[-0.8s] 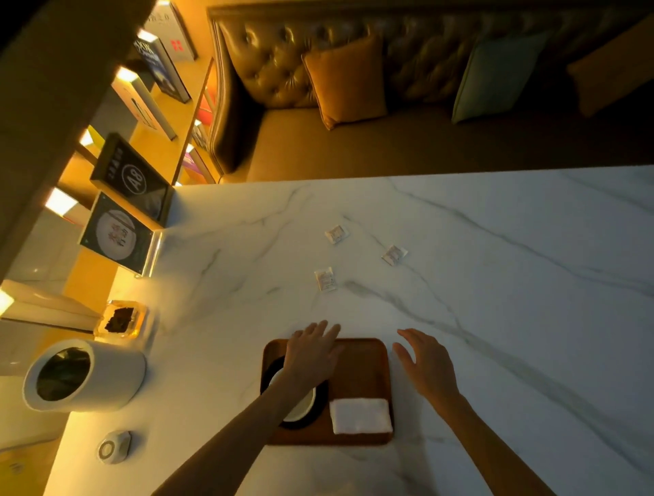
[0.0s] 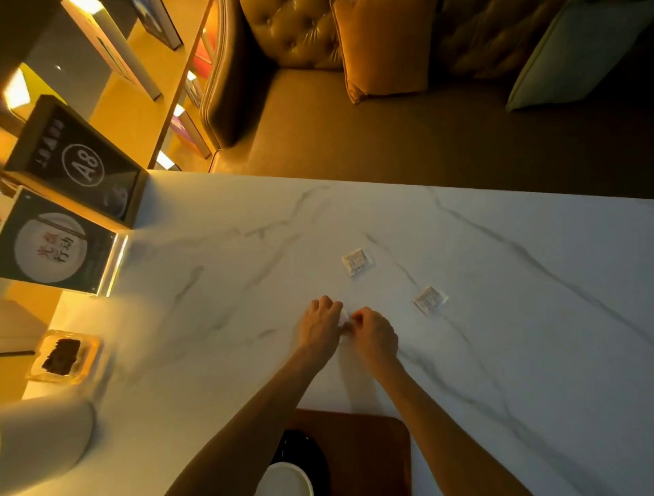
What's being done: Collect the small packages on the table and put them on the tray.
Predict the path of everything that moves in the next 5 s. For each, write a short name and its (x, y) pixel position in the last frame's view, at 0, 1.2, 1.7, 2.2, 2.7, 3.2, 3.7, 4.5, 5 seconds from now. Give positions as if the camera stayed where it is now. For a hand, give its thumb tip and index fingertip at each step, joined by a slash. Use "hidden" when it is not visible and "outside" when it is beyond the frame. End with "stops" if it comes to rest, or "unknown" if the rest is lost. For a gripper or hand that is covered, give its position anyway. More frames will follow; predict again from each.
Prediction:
small white sachet: (345, 321) (311, 319) (295, 303) (332, 312) (356, 314) (346, 317) (349, 318) (371, 286) (361, 289)
small white sachet: (356, 262) (356, 262) (350, 271) (339, 308) (354, 314) (344, 317) (348, 318) (368, 289) (359, 293)
small white sachet: (428, 300) (428, 300) (428, 300) (428, 300) (428, 299) (422, 298) (376, 313) (368, 290) (359, 294)
left hand: (342, 324)/(341, 306) (322, 313)/(331, 312) (296, 288)/(314, 293) (339, 300)/(351, 310) (349, 300)/(361, 306) (343, 303)/(345, 309) (356, 301)/(360, 306) (362, 292)/(360, 285) (355, 298)/(354, 282)
right hand: (348, 319)/(354, 317) (339, 278)/(330, 276) (355, 267)/(360, 266) (336, 307)/(344, 308) (434, 292)/(443, 292) (431, 302)/(430, 292) (377, 307)/(384, 308) (373, 294)/(374, 278) (368, 297)/(369, 283)

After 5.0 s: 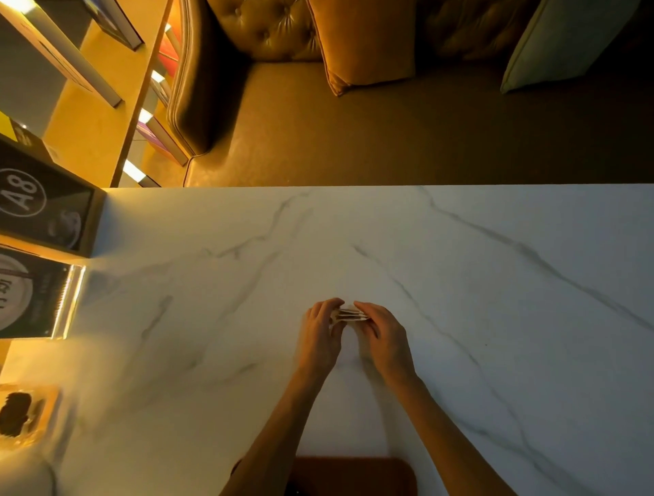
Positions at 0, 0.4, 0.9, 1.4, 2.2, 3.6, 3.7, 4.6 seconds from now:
small white sachet: (349, 315) (346, 324) (340, 464) outside outside outside outside outside
small white sachet: (349, 315) (346, 324) (340, 475) outside outside outside outside outside
small white sachet: (349, 315) (346, 324) (340, 475) outside outside outside outside outside
left hand: (345, 320)/(343, 303) (341, 332)/(344, 321) (339, 456)/(338, 456) outside outside outside outside outside
right hand: (359, 321)/(360, 304) (361, 329)/(359, 316) (372, 472)/(353, 446) outside outside outside outside outside

